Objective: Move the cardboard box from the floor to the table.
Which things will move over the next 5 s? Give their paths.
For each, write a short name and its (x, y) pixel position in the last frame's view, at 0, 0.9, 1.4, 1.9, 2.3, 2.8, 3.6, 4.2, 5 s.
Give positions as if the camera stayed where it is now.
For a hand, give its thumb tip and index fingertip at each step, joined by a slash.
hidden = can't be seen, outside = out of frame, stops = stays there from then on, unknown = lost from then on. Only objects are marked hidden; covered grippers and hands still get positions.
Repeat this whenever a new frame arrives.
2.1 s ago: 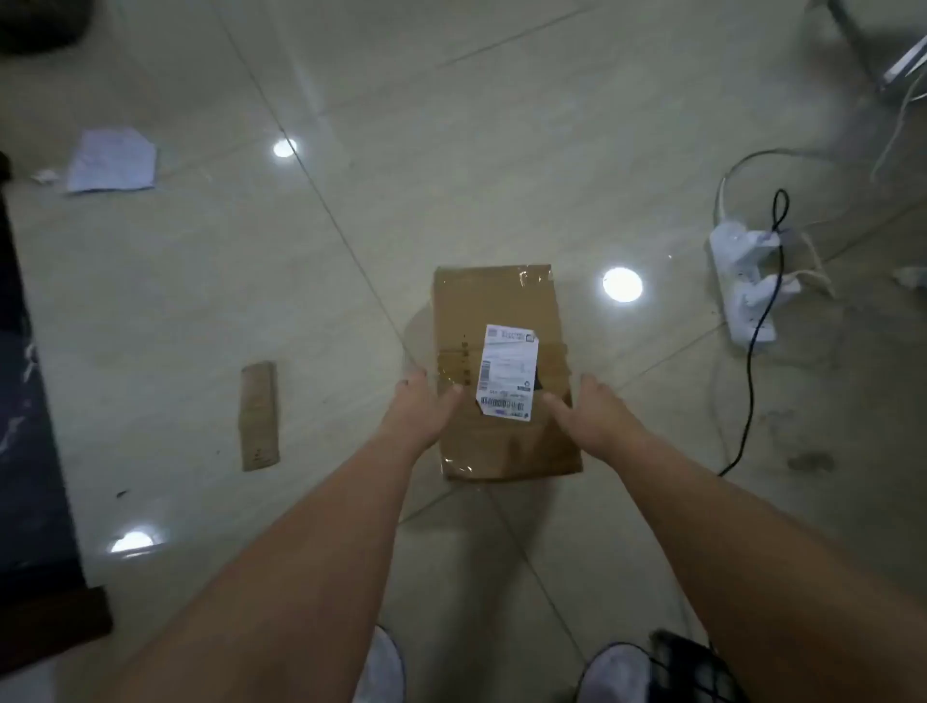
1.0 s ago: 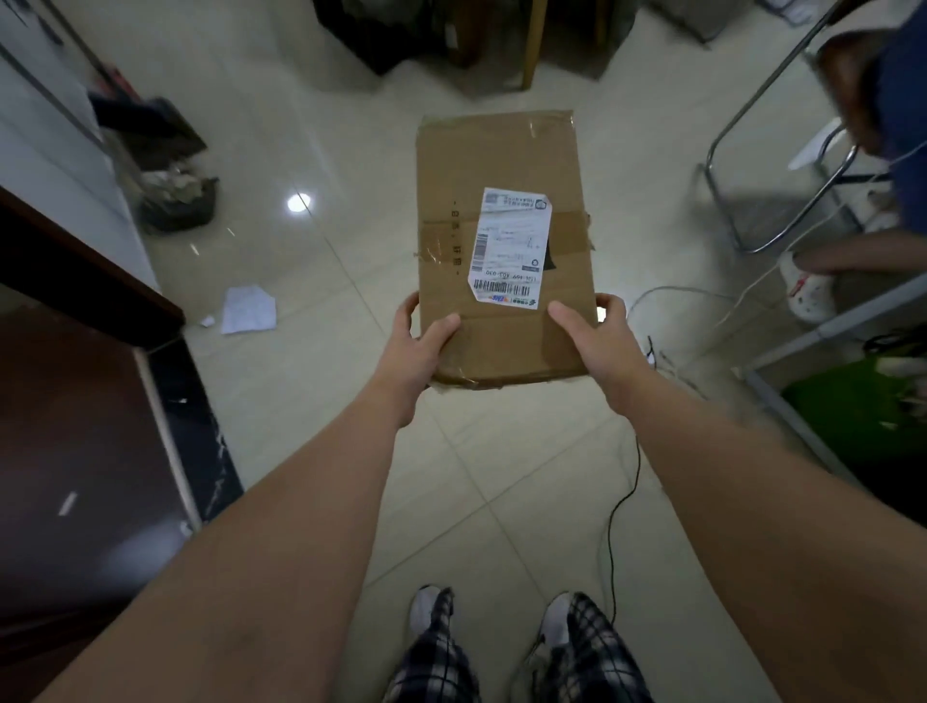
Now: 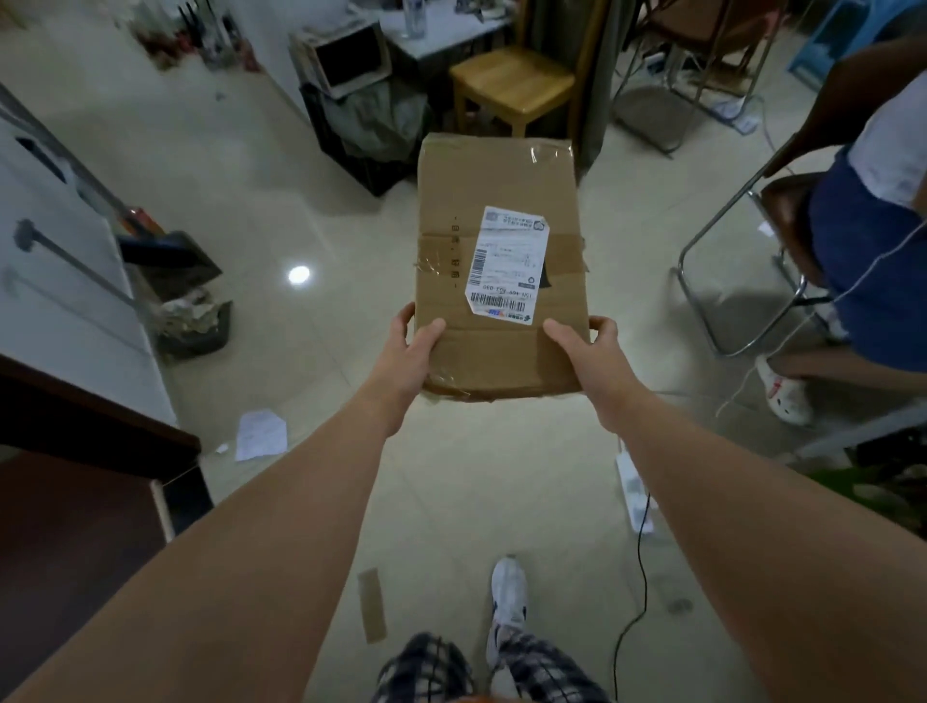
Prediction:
large flat cardboard box: (501, 267) (573, 9) outside outside outside outside outside outside outside
left hand: (438, 318)/(419, 300) (528, 30)/(515, 36) outside outside outside outside outside outside outside
right hand: (550, 317)/(577, 318) (594, 38)/(614, 56) outside outside outside outside outside outside outside

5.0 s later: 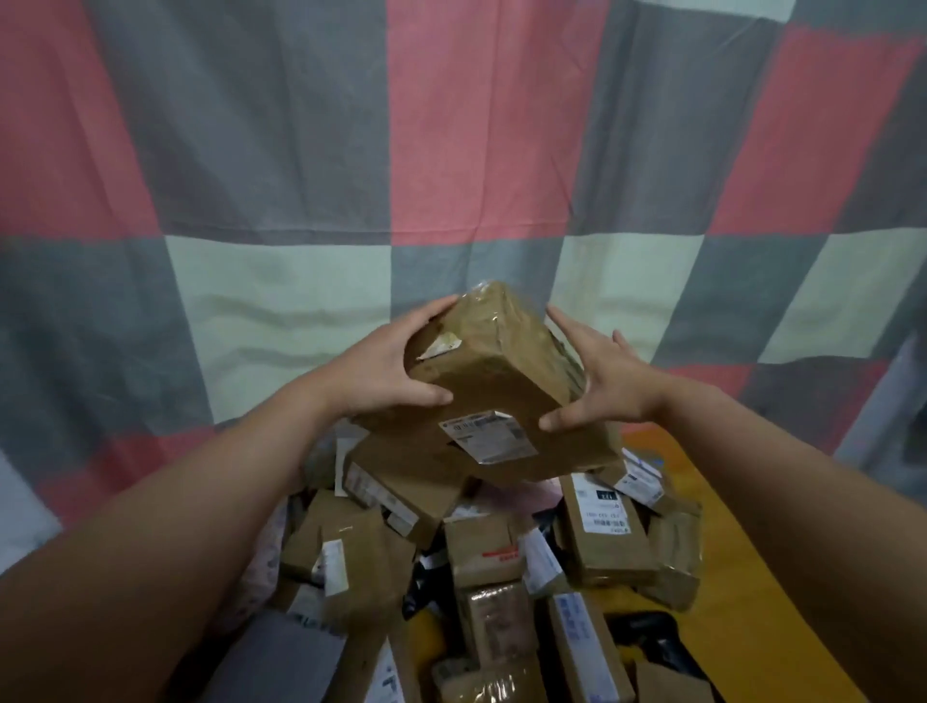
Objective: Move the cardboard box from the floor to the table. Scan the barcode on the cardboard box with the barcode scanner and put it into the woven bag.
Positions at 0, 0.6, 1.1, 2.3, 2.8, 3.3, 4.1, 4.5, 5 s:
large flat cardboard box: (492, 388) (581, 403) (603, 571) (566, 583) (574, 590) (415, 576) (307, 582) (217, 665) outside
black barcode scanner: (655, 641) (655, 641) (655, 641) (678, 648) (733, 546) (585, 587) (504, 623) (430, 650) outside
left hand: (457, 396)/(463, 293) (531, 426)/(507, 429) (572, 610)/(518, 561) (542, 639)/(498, 605) (555, 649)/(489, 602) (385, 644)/(314, 597) (303, 675)/(206, 627) outside unknown
right hand: (535, 419)/(548, 302) (627, 368)/(602, 382) (676, 535)/(649, 549) (692, 689)/(701, 669) (732, 566)/(735, 561) (558, 600)/(553, 608) (465, 645)/(467, 665) outside/(384, 679) outside

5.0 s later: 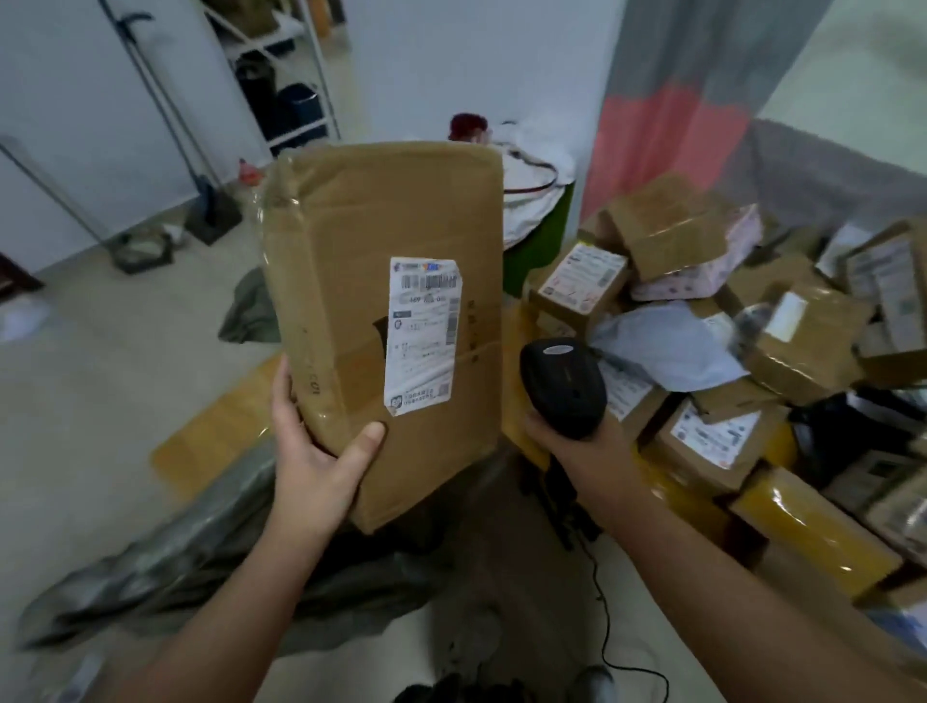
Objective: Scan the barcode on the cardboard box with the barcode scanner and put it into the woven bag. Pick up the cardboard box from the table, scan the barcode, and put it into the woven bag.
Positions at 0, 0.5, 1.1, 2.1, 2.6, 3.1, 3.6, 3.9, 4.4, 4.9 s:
large flat cardboard box: (388, 322) (383, 480) (398, 475) (403, 585) (399, 550) hidden hidden hidden hidden hidden
black barcode scanner: (562, 399) (496, 479) (470, 499) (537, 561) (540, 577) (548, 545) (674, 624) outside outside outside
small cardboard box with red handwriting on its label: (811, 616) (811, 616) (811, 616) (811, 616) (811, 616) (811, 616) (811, 616) (811, 616) (779, 612) (802, 660)
left hand: (379, 424)/(290, 353) (377, 588)/(309, 522) (381, 551)/(336, 512) (372, 632)/(374, 566) (419, 557)/(407, 501) (463, 548)/(464, 519) (606, 499)/(614, 471) (762, 612)/(783, 570) (755, 658)/(851, 658) outside/(780, 606)
right hand: (521, 415)/(540, 378) (469, 503)/(484, 461) (444, 509)/(459, 487) (507, 553)/(535, 519) (520, 559)/(529, 542) (536, 552)/(550, 513) (632, 587)/(674, 582) outside outside outside

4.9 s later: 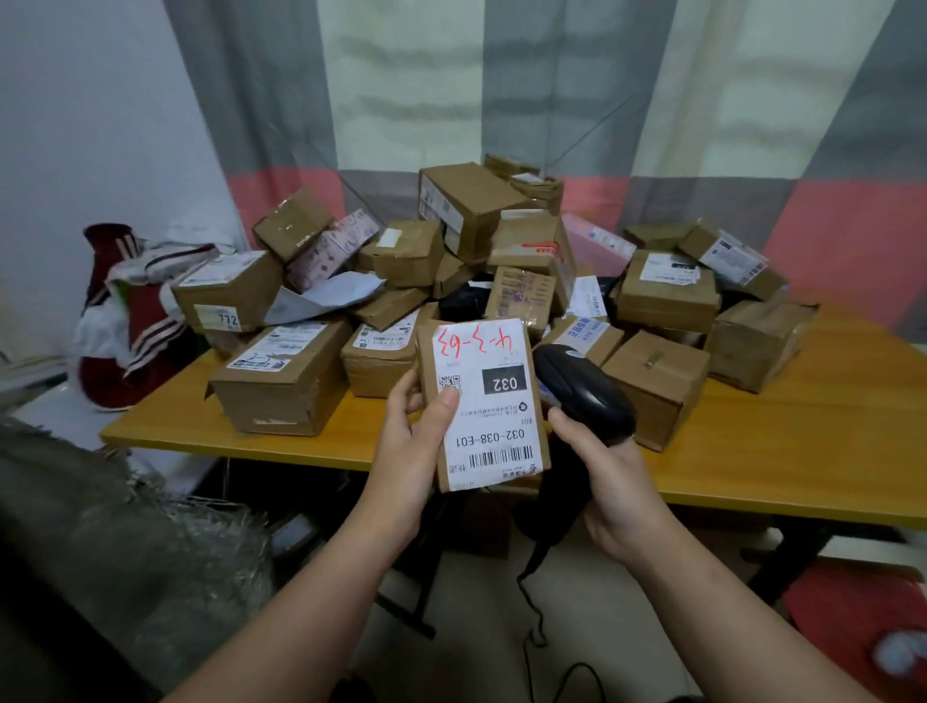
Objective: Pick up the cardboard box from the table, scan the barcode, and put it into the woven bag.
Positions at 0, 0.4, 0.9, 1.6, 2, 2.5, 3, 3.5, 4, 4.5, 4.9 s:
black barcode scanner: (579, 417) (533, 343) (519, 386) (432, 424) (445, 427) (450, 435) (284, 490) (163, 594) (245, 544) (456, 419) (600, 378)
small cardboard box with red handwriting on its label: (484, 404) (412, 360) (400, 394) (302, 412) (320, 409) (332, 412) (90, 534) outside outside hidden hidden
left hand: (458, 394)/(434, 362) (408, 408)/(387, 328) (361, 400)/(336, 380) (336, 428)/(295, 399) (353, 418)/(322, 391) (357, 422)/(328, 393) (154, 558)/(50, 540) outside (141, 612)/(113, 574) (369, 438)/(355, 398) (538, 376)/(523, 325)
right hand: (546, 421)/(544, 384) (500, 339)/(517, 309) (466, 389)/(479, 353) (398, 446)/(407, 447) (408, 436)/(414, 442) (411, 447)/(416, 439) (248, 539)/(257, 509) (150, 649)/(170, 584) (230, 580)/(245, 559) (425, 444)/(440, 404) (565, 392)/(582, 359)

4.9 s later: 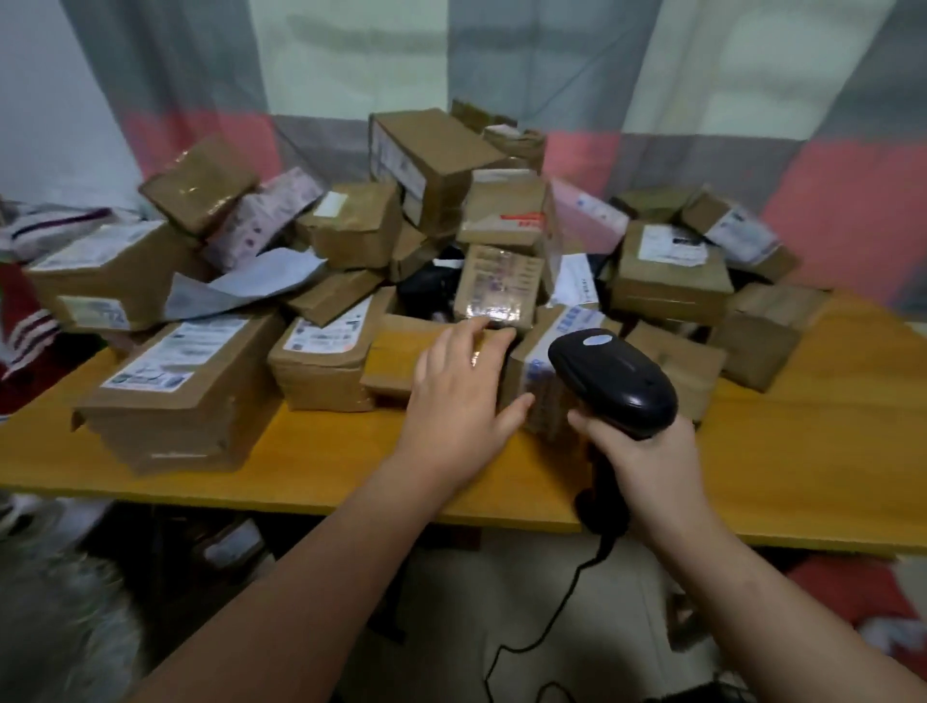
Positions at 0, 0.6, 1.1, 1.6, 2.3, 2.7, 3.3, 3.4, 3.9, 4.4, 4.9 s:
black barcode scanner: (611, 399) (816, 430) (839, 489) (896, 485) (839, 386) (786, 395) (750, 359) (739, 372) (766, 407) (332, 495) (96, 657)
small cardboard box with a 1602 sticker: (678, 370) (663, 386) (676, 427) (695, 398) (588, 414) (617, 406) (533, 289) (527, 287) (531, 284) (258, 451) outside
left hand: (528, 391)/(509, 324) (728, 433)/(673, 371) (702, 530)/(710, 418) (724, 468)/(679, 330) (590, 373)/(593, 297) (623, 341)/(565, 264) (549, 327)/(464, 250) (548, 320)/(463, 247) (551, 316)/(466, 248) (252, 526)/(134, 453) outside
right hand: (565, 415)/(588, 373) (766, 411)/(771, 409) (799, 465)/(785, 452) (844, 459)/(806, 448) (768, 386)/(781, 331) (703, 429)/(699, 374) (673, 369)/(706, 410) (670, 382)/(702, 427) (693, 426)/(711, 447) (297, 567)/(293, 537) outside/(63, 682)

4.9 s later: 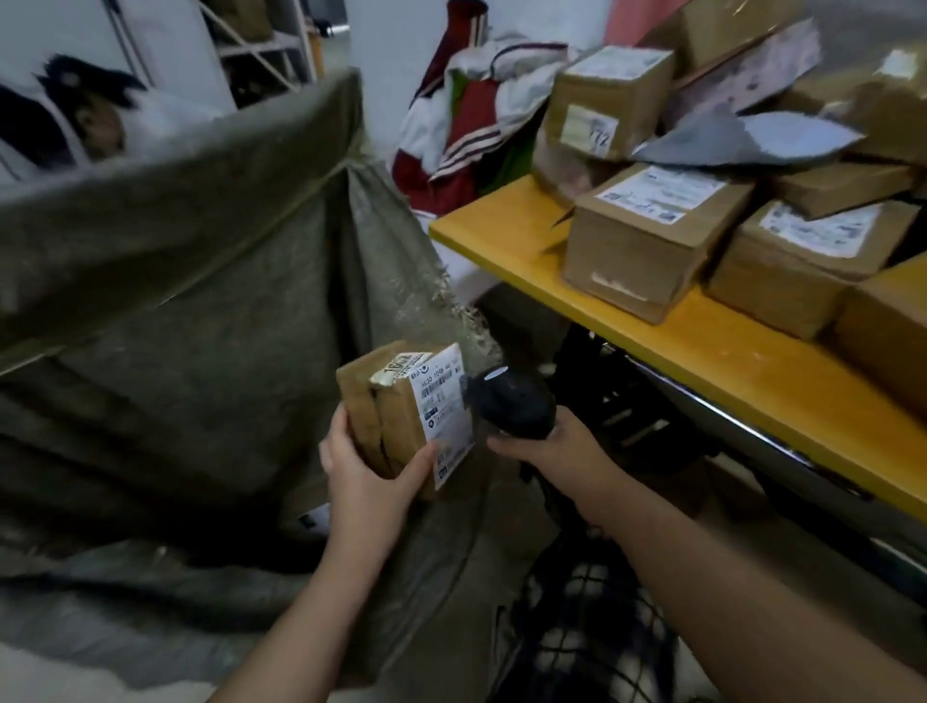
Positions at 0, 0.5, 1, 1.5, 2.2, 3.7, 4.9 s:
black barcode scanner: (513, 409) (500, 418) (603, 410) outside outside outside outside
small cardboard box with a 1602 sticker: (408, 415) (376, 424) hidden hidden hidden hidden hidden
small cardboard box with yellow tape: (886, 336) (886, 336) (886, 336) (886, 336) outside (881, 339) (783, 307)
left hand: (434, 451)/(348, 398) (399, 454)/(341, 404) (499, 394)/(486, 360) outside outside outside/(897, 228) (871, 389)/(776, 312)
right hand: (486, 446)/(490, 412) (494, 445)/(493, 422) (574, 442)/(594, 417) outside outside outside outside

